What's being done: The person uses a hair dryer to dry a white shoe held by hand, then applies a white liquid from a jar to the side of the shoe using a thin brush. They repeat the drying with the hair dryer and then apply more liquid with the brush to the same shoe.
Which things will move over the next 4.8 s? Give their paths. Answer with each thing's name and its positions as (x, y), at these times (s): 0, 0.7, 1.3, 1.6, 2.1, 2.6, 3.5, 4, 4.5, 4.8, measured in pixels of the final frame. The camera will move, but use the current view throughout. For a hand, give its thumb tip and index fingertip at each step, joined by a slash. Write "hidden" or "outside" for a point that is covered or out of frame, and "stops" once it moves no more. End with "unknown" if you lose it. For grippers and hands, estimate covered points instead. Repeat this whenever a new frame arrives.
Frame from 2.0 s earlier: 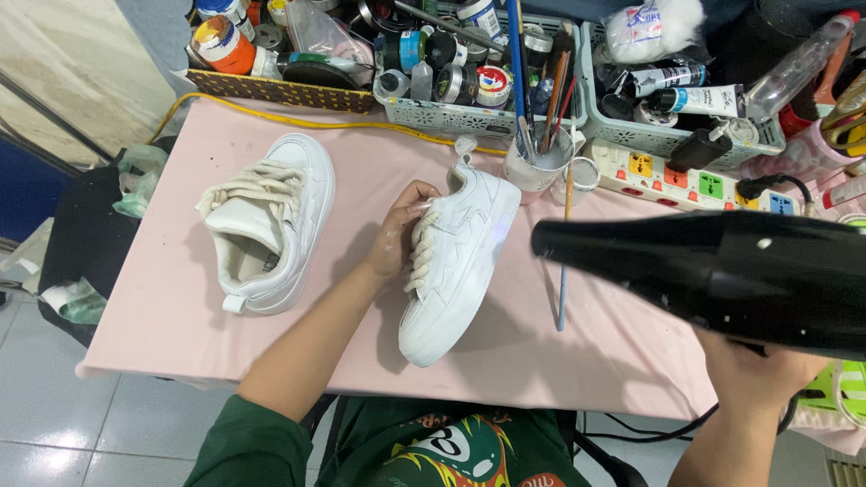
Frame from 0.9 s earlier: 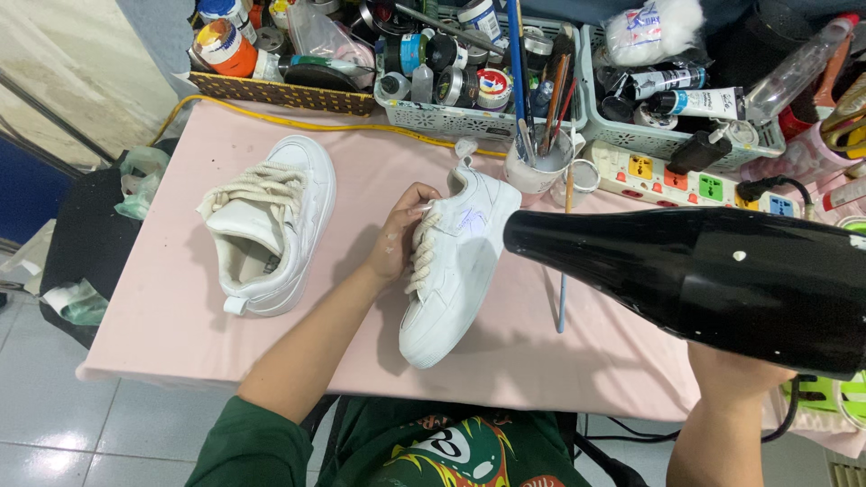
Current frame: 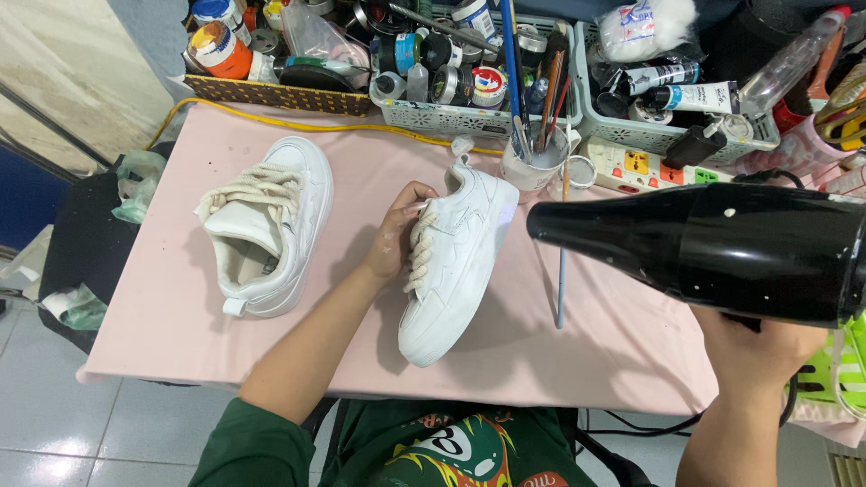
black hair dryer: (724, 252) (707, 275) (721, 287) (727, 271) (701, 290) (739, 257) (714, 278) (708, 289) (722, 257) (714, 261)
right hand: (688, 276)/(739, 262) (679, 295)/(724, 280) (680, 302)/(743, 274) (698, 295)/(743, 277) (682, 308)/(721, 292) (698, 289)/(741, 276) (688, 298)/(751, 279) (692, 310)/(734, 286) (686, 287)/(732, 273) (689, 278)/(761, 256)

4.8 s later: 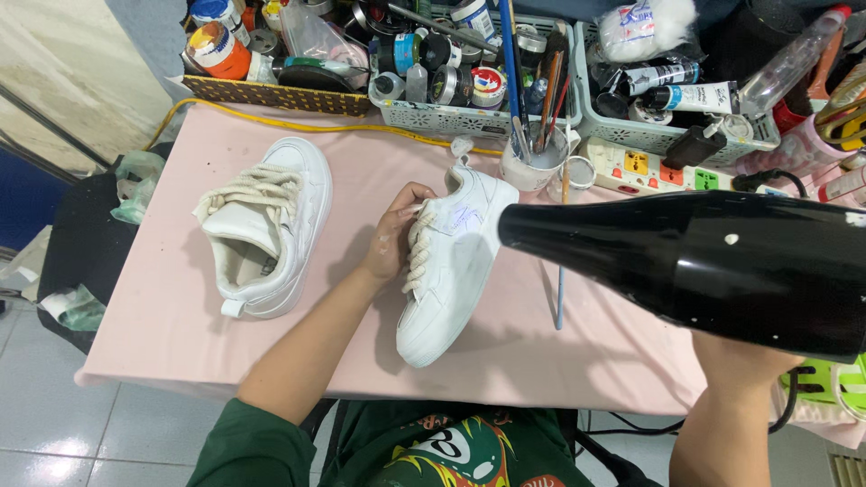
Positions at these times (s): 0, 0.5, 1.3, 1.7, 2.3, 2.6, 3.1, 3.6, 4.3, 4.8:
black hair dryer: (714, 262) (698, 280) (689, 231) stops
thin paintbrush with orange and blue handle: (564, 198) (564, 198) (564, 198) (564, 198) (690, 179) (702, 184) (757, 173) (654, 174) (641, 170) (699, 163)
right hand: (688, 280)/(762, 257) (674, 297)/(717, 282) (677, 274)/(712, 266) (618, 242)/(651, 216) (688, 188)/(690, 142) (710, 155)/(678, 133) (657, 164)/(655, 170) (596, 170)/(601, 172) (592, 167)/(604, 169) (635, 159)/(639, 168)

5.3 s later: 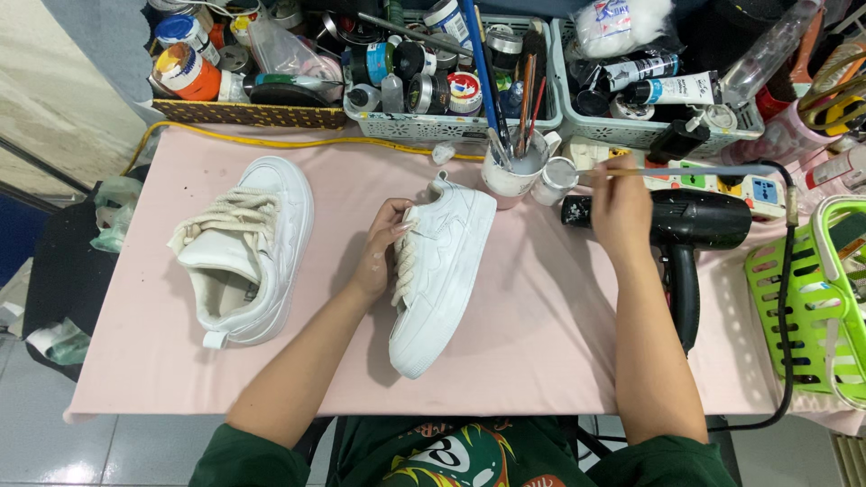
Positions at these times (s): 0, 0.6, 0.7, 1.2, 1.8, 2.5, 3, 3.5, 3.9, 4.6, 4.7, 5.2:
thin paintbrush with orange and blue handle: (649, 172) (735, 175) (736, 176) (669, 243) (624, 339) (601, 392) (604, 360) (599, 388) (557, 408) (617, 310) (633, 265) (635, 262)
left hand: (401, 227)/(414, 210) (403, 227)/(415, 209) (402, 226)/(415, 209) (417, 236)/(415, 209) (427, 244)/(418, 217) (425, 242)/(418, 217) (425, 237)/(418, 215) (423, 235)/(414, 212) (419, 238)/(412, 214) (417, 246)/(413, 219) stops
right hand: (599, 169)/(606, 171) (691, 154)/(683, 168) (697, 163)/(685, 170) (579, 243)/(592, 248) (519, 286)/(540, 286) (499, 363)/(514, 364) (484, 353)/(498, 354) (484, 361)/(500, 370) (498, 339)/(516, 350) (512, 311)/(526, 310) (531, 266)/(544, 268) (526, 257)/(540, 258)

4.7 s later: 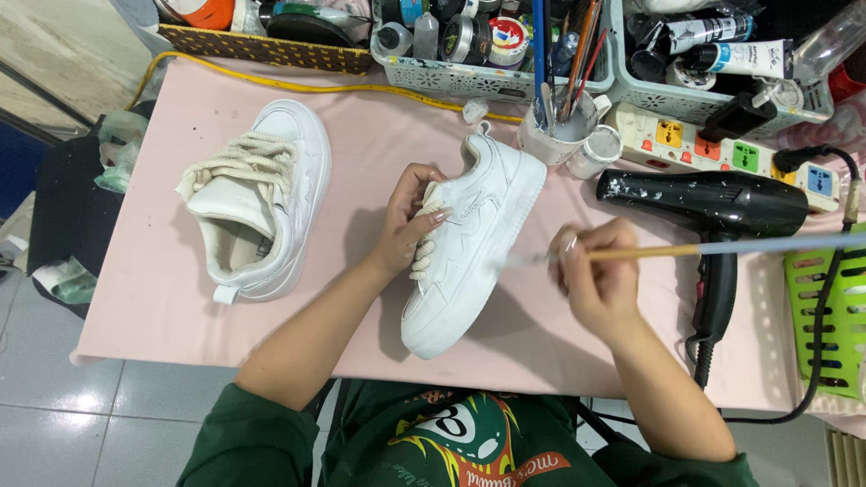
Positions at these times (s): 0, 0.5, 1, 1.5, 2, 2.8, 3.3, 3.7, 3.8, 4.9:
white sneaker: (471, 245) (472, 246) (465, 246) (462, 245) (463, 245) (462, 244) (458, 245) (456, 243) (461, 240) (441, 238)
thin paintbrush with orange and blue handle: (683, 250) (709, 254) (717, 277) (734, 304) (748, 342) (786, 303) (713, 340) (778, 336) (813, 334) (700, 353)
left hand: (443, 216)/(440, 184) (442, 218)/(441, 186) (436, 211)/(435, 181) (433, 208)/(432, 180) (424, 214)/(427, 184) (411, 218)/(425, 185) (396, 202)/(427, 196) (396, 203)/(429, 185) (420, 206)/(433, 179) (438, 191)/(454, 171)
right hand: (571, 244)/(585, 248) (566, 234)/(582, 236) (562, 245)/(582, 244) (577, 246)/(595, 250) (617, 281)/(635, 282) (672, 242)/(677, 252) (580, 252)/(596, 249) (624, 255)/(632, 255) (668, 246)/(674, 249) (567, 251)/(574, 252)

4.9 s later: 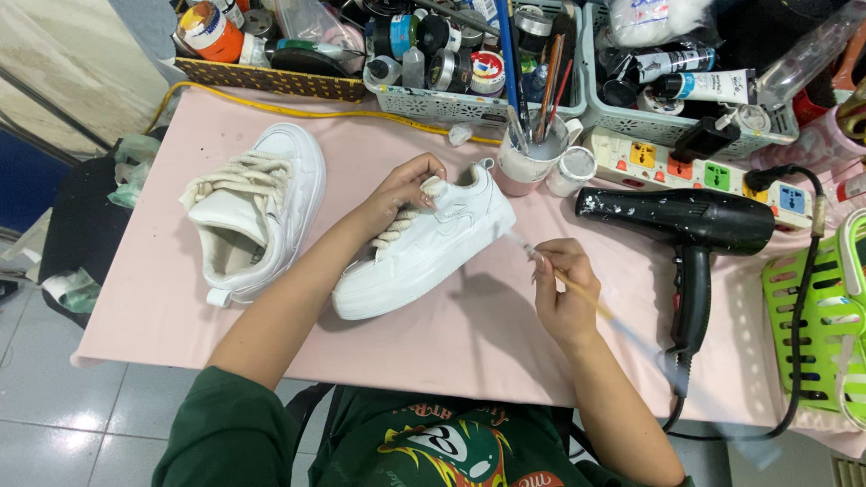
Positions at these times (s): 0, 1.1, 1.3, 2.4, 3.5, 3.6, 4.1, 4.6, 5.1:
black hair dryer: (693, 225) (693, 225) (693, 225) (783, 222) (694, 278) (700, 280) (709, 288) (673, 295) (701, 288)
thin paintbrush with orange and blue handle: (602, 311) (576, 219) (544, 243) stops
right hand: (542, 258)/(548, 259) (588, 197)/(572, 169) (642, 206)/(650, 182) (733, 306)/(761, 309) (657, 317)/(694, 319) (664, 325)/(698, 326) (672, 326)/(712, 321) (643, 321)/(724, 285) (657, 320)/(704, 308)

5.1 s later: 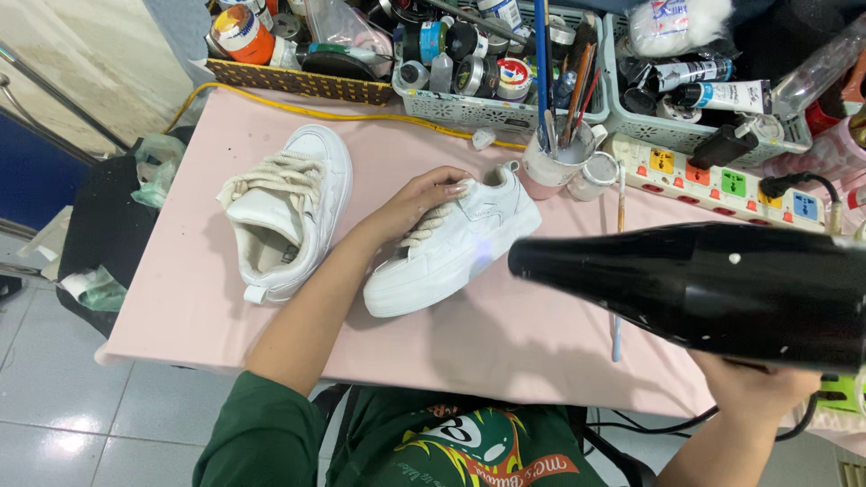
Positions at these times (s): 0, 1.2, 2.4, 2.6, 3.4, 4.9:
black hair dryer: (724, 289) (735, 295) (744, 312) (741, 328) (743, 288) (709, 297)
right hand: (682, 319)/(729, 309) (687, 326)/(728, 319) (703, 328)/(818, 316) (765, 343)/(831, 306) (704, 317)/(771, 296) (706, 314)/(777, 284)

